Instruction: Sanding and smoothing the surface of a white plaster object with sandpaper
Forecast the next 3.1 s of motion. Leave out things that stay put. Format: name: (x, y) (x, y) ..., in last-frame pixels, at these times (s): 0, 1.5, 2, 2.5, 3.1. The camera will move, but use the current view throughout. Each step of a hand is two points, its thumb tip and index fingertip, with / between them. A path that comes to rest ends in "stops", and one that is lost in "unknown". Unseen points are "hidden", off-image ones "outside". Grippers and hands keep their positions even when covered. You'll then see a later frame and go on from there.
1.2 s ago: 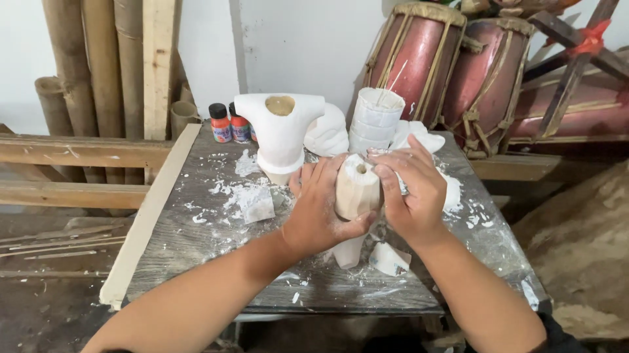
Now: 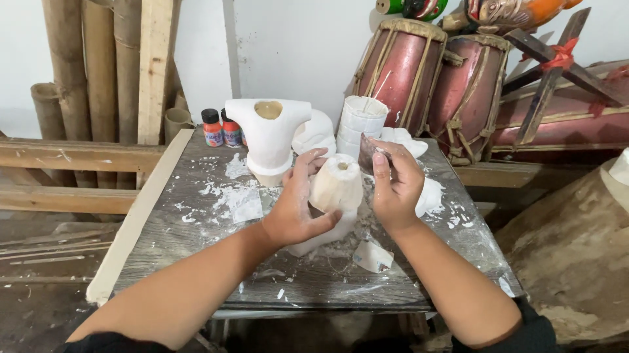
white plaster-coated puppet head with wooden neck: (334, 194) (324, 184) (326, 183) (327, 185) (332, 192)
small piece of sandpaper: (368, 154) (352, 150) (359, 145) (358, 145) (347, 151)
left hand: (340, 214)/(324, 149) (347, 200)/(324, 158) (351, 200)/(328, 160) (348, 200)/(329, 161) (352, 209)/(335, 166)
right hand: (380, 152)/(370, 143) (351, 173)/(337, 165) (350, 167)/(341, 168) (351, 166)/(344, 169) (354, 169)/(338, 173)

